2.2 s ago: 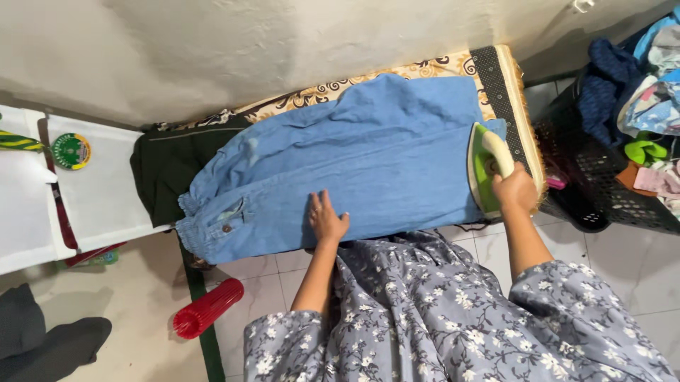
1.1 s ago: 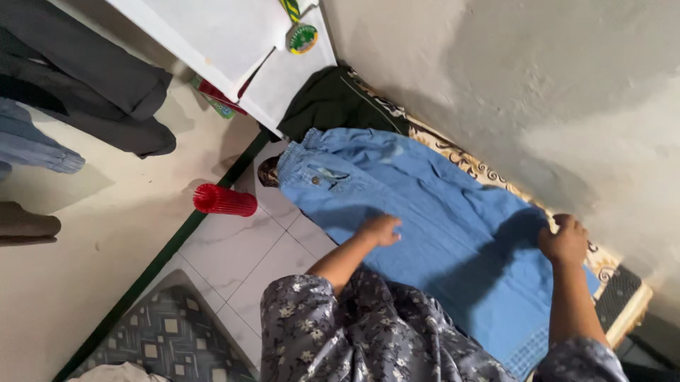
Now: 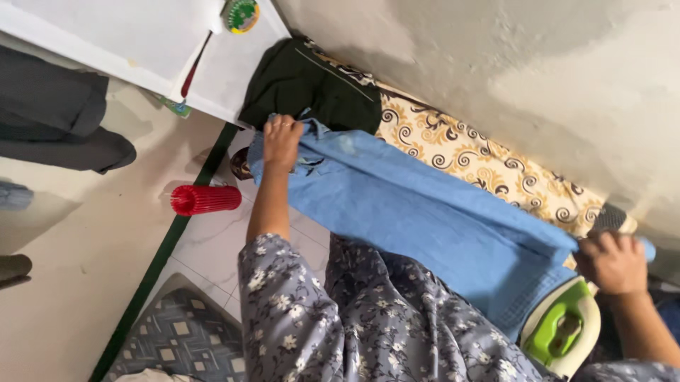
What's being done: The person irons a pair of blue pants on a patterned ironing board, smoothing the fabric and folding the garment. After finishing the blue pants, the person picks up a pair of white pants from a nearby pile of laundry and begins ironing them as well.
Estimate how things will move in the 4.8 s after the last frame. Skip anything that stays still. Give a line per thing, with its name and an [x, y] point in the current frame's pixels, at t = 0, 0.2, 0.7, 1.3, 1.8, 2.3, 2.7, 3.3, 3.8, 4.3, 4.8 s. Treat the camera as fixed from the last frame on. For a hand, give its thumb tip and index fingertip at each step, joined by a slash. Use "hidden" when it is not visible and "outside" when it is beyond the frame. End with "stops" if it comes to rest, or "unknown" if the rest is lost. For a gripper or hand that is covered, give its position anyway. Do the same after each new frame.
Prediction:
blue denim pants: [420, 212] [415, 222] [408, 217] [406, 215] [414, 223] [410, 222] [406, 219] [409, 219] [449, 170] [408, 168] [413, 169]
left hand: [295, 133]/[297, 128] [283, 155]/[287, 149] [292, 141]/[280, 139] [275, 130]/[268, 124] [264, 141]/[266, 139] [282, 165]/[266, 200] [300, 170]/[293, 180] [298, 164]/[303, 165] [291, 90]/[294, 83] [286, 133]/[274, 132] [274, 112]/[260, 110]
right hand: [575, 255]/[582, 244] [539, 305]/[540, 291] [503, 290]/[514, 292] [490, 296]/[496, 297] [491, 297]/[496, 294] [487, 306]/[490, 299] [490, 299]/[495, 279] [512, 283]/[509, 275] [635, 247]/[629, 228] [511, 268]/[509, 270] [575, 307]/[612, 322]

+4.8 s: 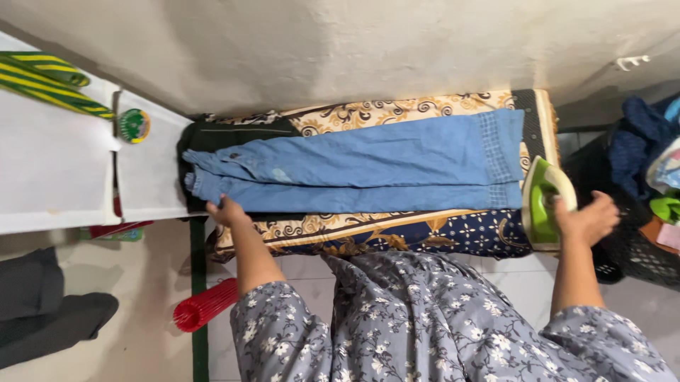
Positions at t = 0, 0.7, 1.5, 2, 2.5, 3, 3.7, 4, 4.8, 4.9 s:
blue denim pants: [367, 167] [366, 166] [373, 171] [373, 171] [373, 171] [373, 171] [373, 171] [373, 171] [395, 172] [394, 171]
green and white iron: [546, 204] [546, 204] [546, 204] [567, 162] [469, 151] [524, 157] [505, 149] [448, 173] [372, 163] [368, 155]
left hand: [219, 190]/[207, 196] [364, 178]/[358, 175] [377, 193]/[352, 187] [400, 210]/[381, 186] [401, 213]/[379, 188] [401, 215]/[380, 188] [396, 217]/[381, 187] [362, 210]/[341, 192] [258, 178]/[262, 187] [256, 175]/[258, 185]
right hand: [558, 198]/[594, 192] [520, 169]/[523, 164] [570, 186]/[605, 170] [568, 166]/[584, 163] [473, 150]/[487, 145] [528, 157]/[545, 154] [507, 144]/[525, 139] [453, 174]/[467, 167] [374, 163]/[385, 153] [371, 155]/[383, 145]

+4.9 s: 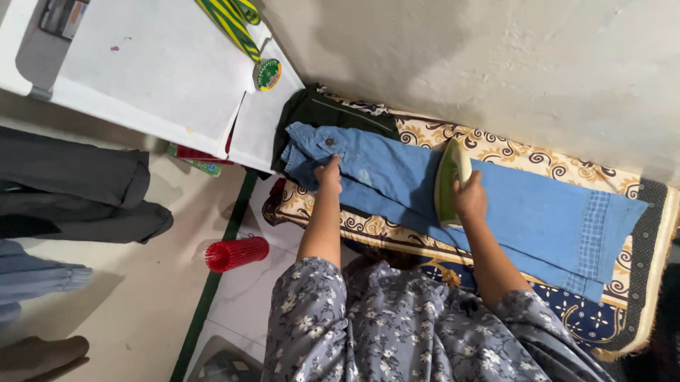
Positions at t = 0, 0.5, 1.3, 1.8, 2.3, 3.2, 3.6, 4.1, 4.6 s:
blue denim pants: [467, 206] [459, 195] [464, 204] [454, 194] stops
green and white iron: [453, 180] [422, 172] [420, 168] [552, 211] [571, 238] [637, 266] [537, 224] [526, 226] [486, 218]
left hand: [337, 151]/[334, 160] [319, 155]/[318, 157] [350, 163]/[343, 160] [348, 162]/[341, 160] [447, 210]/[436, 186] [453, 242]/[449, 216] [442, 241]/[436, 216] [436, 243]/[433, 215] [399, 200]/[384, 194]
right hand: [455, 181]/[472, 177] [425, 173]/[440, 169] [422, 168]/[438, 165] [558, 208]/[580, 215] [572, 243]/[593, 240] [643, 266]/[664, 272] [537, 225]/[554, 220] [526, 228]/[544, 222] [488, 226]/[505, 218]

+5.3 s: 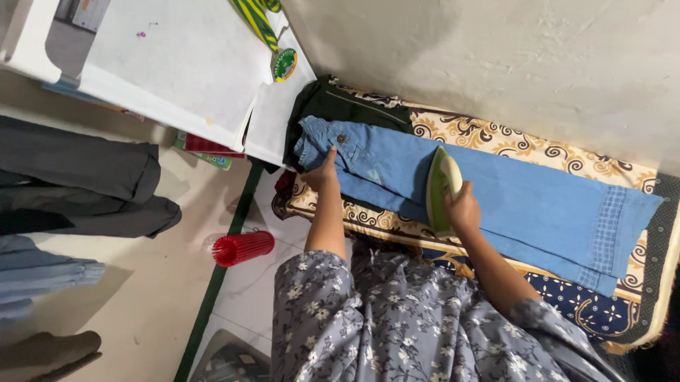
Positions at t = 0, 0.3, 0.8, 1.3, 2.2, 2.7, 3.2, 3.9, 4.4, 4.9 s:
blue denim pants: [473, 196] [472, 196] [459, 184] [500, 192] [552, 220] stops
green and white iron: [443, 189] [442, 197] [504, 191] [630, 269] [665, 300] [554, 233] [536, 213] [487, 187] [481, 208] [480, 218]
left hand: [334, 148]/[307, 174] [330, 143]/[307, 164] [322, 141]/[323, 147] [417, 153]/[401, 143] [488, 236]/[486, 213] [465, 217]/[454, 211] [454, 235]/[464, 211] [442, 234]/[439, 221] [452, 225]/[443, 225] [449, 223]/[444, 225]
right hand: [447, 192]/[463, 184] [443, 204]/[457, 197] [508, 193]/[525, 192] [632, 271]/[660, 280] [679, 299]/outside [562, 247]/[579, 236] [537, 218]/[558, 216] [492, 187]/[509, 183] [484, 216]/[500, 206] [488, 232]/[500, 219]

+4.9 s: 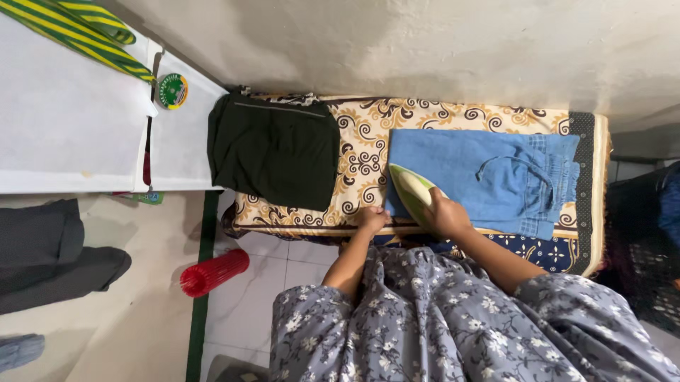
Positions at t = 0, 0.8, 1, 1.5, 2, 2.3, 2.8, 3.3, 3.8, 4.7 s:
blue denim pants: [480, 180] [480, 180] [480, 180] [480, 180] [480, 180] [480, 180] [480, 180] [480, 180] [474, 176] [456, 183]
green and white iron: [414, 195] [397, 191] [409, 200] [396, 186] [423, 154] [465, 180] [485, 175] [505, 168] [504, 217] [484, 197]
left hand: [393, 205]/[390, 208] [387, 209]/[388, 210] [388, 209]/[388, 210] [385, 214]/[383, 215] [393, 195]/[403, 170] [400, 197]/[404, 173] [398, 197]/[402, 170] [399, 196]/[399, 170] [400, 179]/[392, 183] [375, 204]/[373, 176]
right hand: [424, 207]/[433, 192] [410, 203]/[410, 187] [423, 214]/[421, 196] [407, 197]/[412, 183] [429, 160]/[440, 152] [463, 190]/[479, 179] [488, 184]/[505, 177] [510, 168]/[531, 166] [506, 223]/[525, 219] [486, 201]/[504, 194]

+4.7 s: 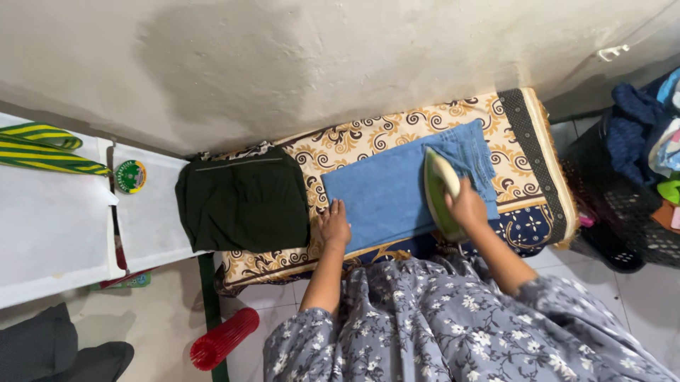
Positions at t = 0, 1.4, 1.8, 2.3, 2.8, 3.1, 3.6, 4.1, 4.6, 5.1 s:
green and white iron: [443, 191] [417, 201] [410, 174] [375, 191] [432, 190] [436, 164] [440, 180] [413, 206] [383, 193] [422, 171]
left hand: [348, 224]/[340, 199] [348, 230]/[337, 202] [346, 235]/[338, 204] [337, 235]/[337, 205] [336, 231]/[337, 205] [338, 233]/[337, 205] [351, 233]/[337, 207] stops
right hand: [446, 194]/[460, 183] [421, 210]/[434, 194] [411, 175]/[424, 165] [387, 198]/[390, 183] [437, 199]/[450, 187] [438, 163]/[454, 154] [445, 185]/[459, 176] [420, 214]/[430, 199] [392, 199]/[399, 183] [428, 171]/[438, 164]

